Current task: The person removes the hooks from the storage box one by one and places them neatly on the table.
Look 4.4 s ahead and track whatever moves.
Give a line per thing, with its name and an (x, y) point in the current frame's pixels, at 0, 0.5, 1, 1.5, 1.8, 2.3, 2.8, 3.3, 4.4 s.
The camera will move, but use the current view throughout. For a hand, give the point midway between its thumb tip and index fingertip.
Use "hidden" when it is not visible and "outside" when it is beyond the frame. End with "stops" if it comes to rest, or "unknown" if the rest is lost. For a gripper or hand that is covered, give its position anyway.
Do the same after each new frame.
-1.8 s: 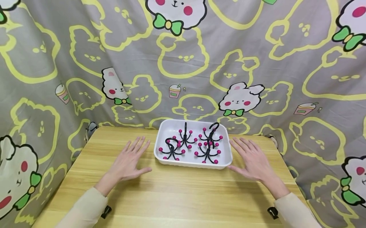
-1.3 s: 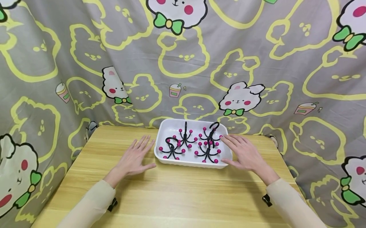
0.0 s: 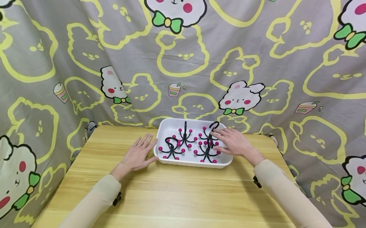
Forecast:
black hook with pink ball tips: (207, 151) (207, 151) (207, 151) (207, 151) (206, 151) (206, 151) (207, 147) (208, 147) (194, 162)
right hand: (213, 141) (209, 143) (210, 143) (212, 143) (213, 143) (212, 143) (214, 137) (215, 135) (199, 152)

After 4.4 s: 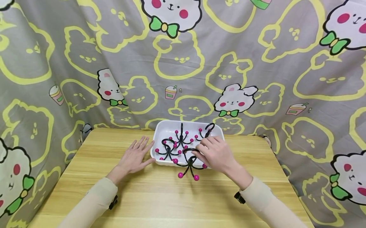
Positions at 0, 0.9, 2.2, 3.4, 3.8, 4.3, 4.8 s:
black hook with pink ball tips: (190, 162) (162, 185) (151, 190) stops
right hand: (196, 152) (163, 177) (148, 186) (167, 153) (170, 150) (171, 148) (170, 145)

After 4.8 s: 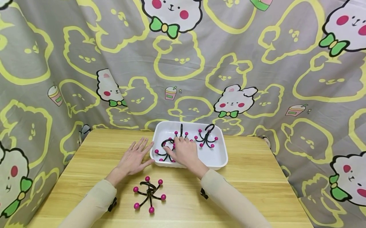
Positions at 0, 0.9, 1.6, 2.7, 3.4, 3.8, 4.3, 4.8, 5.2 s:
black hook with pink ball tips: (168, 151) (168, 151) (169, 150) (171, 150) (171, 148) (172, 149) (175, 154) (179, 162) (182, 171)
right hand: (170, 146) (168, 145) (169, 144) (171, 142) (171, 140) (173, 141) (177, 146) (182, 153) (186, 162)

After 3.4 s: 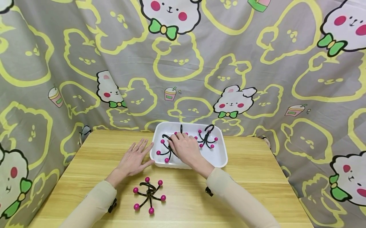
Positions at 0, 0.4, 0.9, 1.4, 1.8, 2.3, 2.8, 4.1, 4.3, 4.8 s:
black hook with pink ball tips: (170, 148) (171, 150) (174, 155) (178, 163) (182, 171) (185, 181) (187, 188) (185, 195) stops
right hand: (171, 141) (172, 142) (177, 146) (181, 154) (185, 162) (189, 172) (190, 182) (188, 189) stops

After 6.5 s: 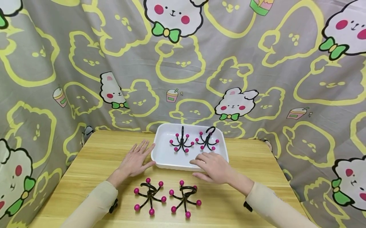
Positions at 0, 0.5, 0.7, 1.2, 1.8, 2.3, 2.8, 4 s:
right hand: (191, 169) (186, 153) (185, 148) (184, 137) (184, 131) stops

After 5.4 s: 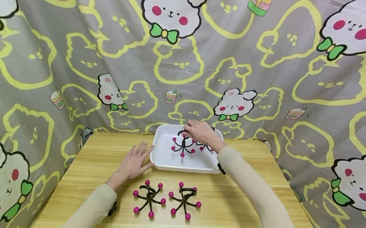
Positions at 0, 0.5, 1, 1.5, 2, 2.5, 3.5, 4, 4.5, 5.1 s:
black hook with pink ball tips: (184, 143) (185, 145) (189, 148) (196, 153) (206, 163) (216, 174) (218, 197) stops
right hand: (186, 133) (188, 135) (193, 137) (200, 142) (213, 151) (224, 162) (226, 190) (225, 192) (222, 188) (221, 162)

